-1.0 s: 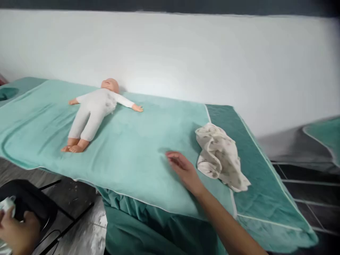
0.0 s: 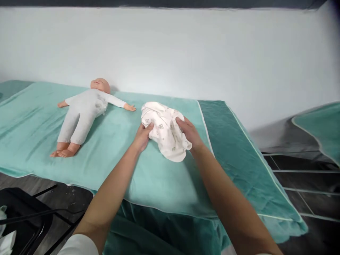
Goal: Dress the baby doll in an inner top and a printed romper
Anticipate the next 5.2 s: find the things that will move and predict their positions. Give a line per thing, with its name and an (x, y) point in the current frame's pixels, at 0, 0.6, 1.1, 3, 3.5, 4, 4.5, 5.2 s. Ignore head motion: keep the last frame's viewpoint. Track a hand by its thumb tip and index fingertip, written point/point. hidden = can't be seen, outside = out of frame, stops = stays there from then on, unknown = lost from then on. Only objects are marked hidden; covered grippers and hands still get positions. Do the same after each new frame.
white long-sleeved baby top: (165, 130) (169, 130) (168, 147) (158, 141) (170, 165) (157, 163) (167, 140) (163, 149)
crumpled printed baby romper: hidden hidden hidden (214, 143) (222, 149) stops
left hand: (154, 123)/(153, 118) (152, 124)/(140, 116) (154, 126)/(159, 120) (145, 123)/(144, 122) (176, 129)/(167, 126) (154, 104)/(151, 97) (128, 99)/(138, 94) (126, 121)/(122, 121)
right hand: (176, 120)/(172, 119) (187, 127)/(179, 127) (162, 133)/(166, 123) (219, 146)/(218, 139) (197, 131)/(194, 107) (168, 84)/(160, 89) (208, 106)/(195, 105) (194, 118)/(188, 112)

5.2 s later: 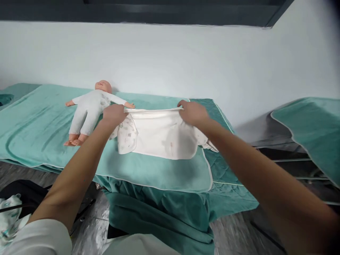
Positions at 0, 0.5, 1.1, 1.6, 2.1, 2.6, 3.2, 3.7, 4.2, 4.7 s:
white long-sleeved baby top: (158, 133) (152, 138) (152, 131) (152, 133) (151, 130) (152, 128) (152, 122) (153, 126) (150, 128) (152, 128)
left hand: (128, 115)/(125, 115) (144, 123)/(145, 120) (146, 115)/(143, 111) (145, 117)/(142, 112) (145, 116)/(140, 109) (145, 114)/(142, 110) (116, 127)/(113, 123) (110, 120)/(113, 113) (110, 118)/(112, 115) (112, 122)/(114, 114)
right hand: (183, 111)/(178, 107) (156, 123)/(159, 119) (154, 117)/(157, 111) (153, 118)/(157, 113) (154, 118)/(158, 111) (154, 116)/(157, 111) (146, 132)/(146, 124) (132, 118)/(133, 116) (142, 115)/(138, 111) (141, 115)/(142, 112)

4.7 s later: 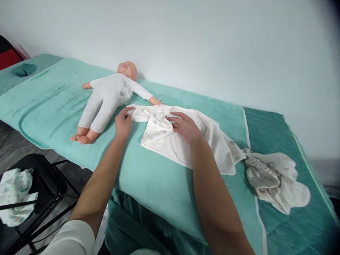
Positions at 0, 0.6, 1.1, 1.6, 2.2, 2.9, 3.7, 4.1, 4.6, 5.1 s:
white long-sleeved baby top: (180, 140) (178, 140) (178, 140) (179, 140) (180, 140) (177, 139) (183, 135) (183, 133) (186, 135) (182, 136)
left hand: (128, 118)/(133, 108) (156, 138)/(157, 131) (147, 145)/(158, 138) (150, 149)/(161, 143) (153, 142)/(154, 141) (135, 135)/(133, 134) (146, 139)/(147, 139) (148, 139)/(149, 140) (160, 149)/(157, 151) (159, 147)/(155, 152)
right hand: (170, 118)/(170, 114) (170, 116)/(171, 111) (173, 115)/(174, 111) (177, 117)/(176, 111) (176, 114)/(175, 111) (173, 110)/(174, 102) (160, 118)/(157, 111) (152, 119)/(154, 110) (155, 138)/(156, 125) (214, 133)/(211, 127)

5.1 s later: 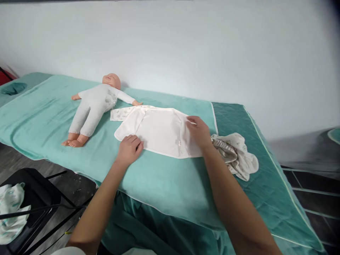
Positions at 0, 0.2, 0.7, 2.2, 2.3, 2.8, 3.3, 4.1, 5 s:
right hand: (186, 125)/(185, 121) (199, 129)/(203, 132) (213, 127)/(212, 123) (172, 126)/(174, 118) (172, 126)/(174, 117) (171, 129)/(175, 119) (170, 132)/(174, 123) (170, 146)/(174, 135) (171, 165)/(175, 151)

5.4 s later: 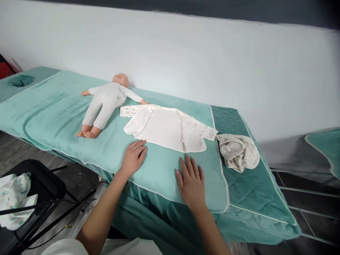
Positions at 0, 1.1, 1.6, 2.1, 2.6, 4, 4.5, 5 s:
white long-sleeved baby top: (165, 127) (165, 127) (165, 127) (165, 127) (165, 127) (150, 129) stops
baby doll with white body: (109, 96) (109, 96) (113, 96) (154, 102) (170, 118) (177, 126) (176, 126) (176, 122)
left hand: (146, 151)/(148, 149) (94, 117)/(93, 111) (102, 98)/(107, 101) (147, 109)/(146, 106) unknown
right hand: (177, 172)/(180, 158) (129, 92)/(137, 90) (118, 81)/(126, 84) (159, 81)/(165, 82) (172, 98)/(179, 95) (149, 110)/(152, 108) (149, 112)/(154, 111) (165, 105)/(165, 102)

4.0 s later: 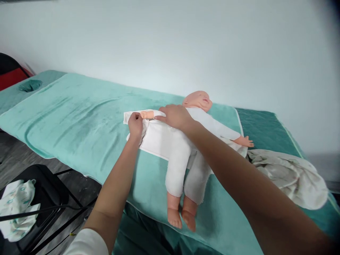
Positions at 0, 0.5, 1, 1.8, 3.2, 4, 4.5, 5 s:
white long-sleeved baby top: (157, 138) (156, 139) (159, 136) (148, 123) (203, 155) (196, 148) (209, 139) (212, 141)
baby doll with white body: (191, 138) (190, 137) (190, 134) (189, 128) (192, 132) (176, 126) (175, 127) (177, 128)
left hand: (142, 116)/(142, 117) (149, 116)/(149, 119) (147, 118)/(146, 117) (166, 110)/(165, 112) (202, 112)/(207, 109) (199, 117)/(205, 115) (194, 118)/(199, 118) (198, 123)/(205, 114)
right hand: (156, 117)/(160, 114) (156, 118)/(162, 117) (176, 111)/(175, 107) (205, 128)/(208, 118) (197, 130)/(198, 122) (210, 133)/(217, 136) (277, 122)/(260, 128) (243, 123)/(228, 119)

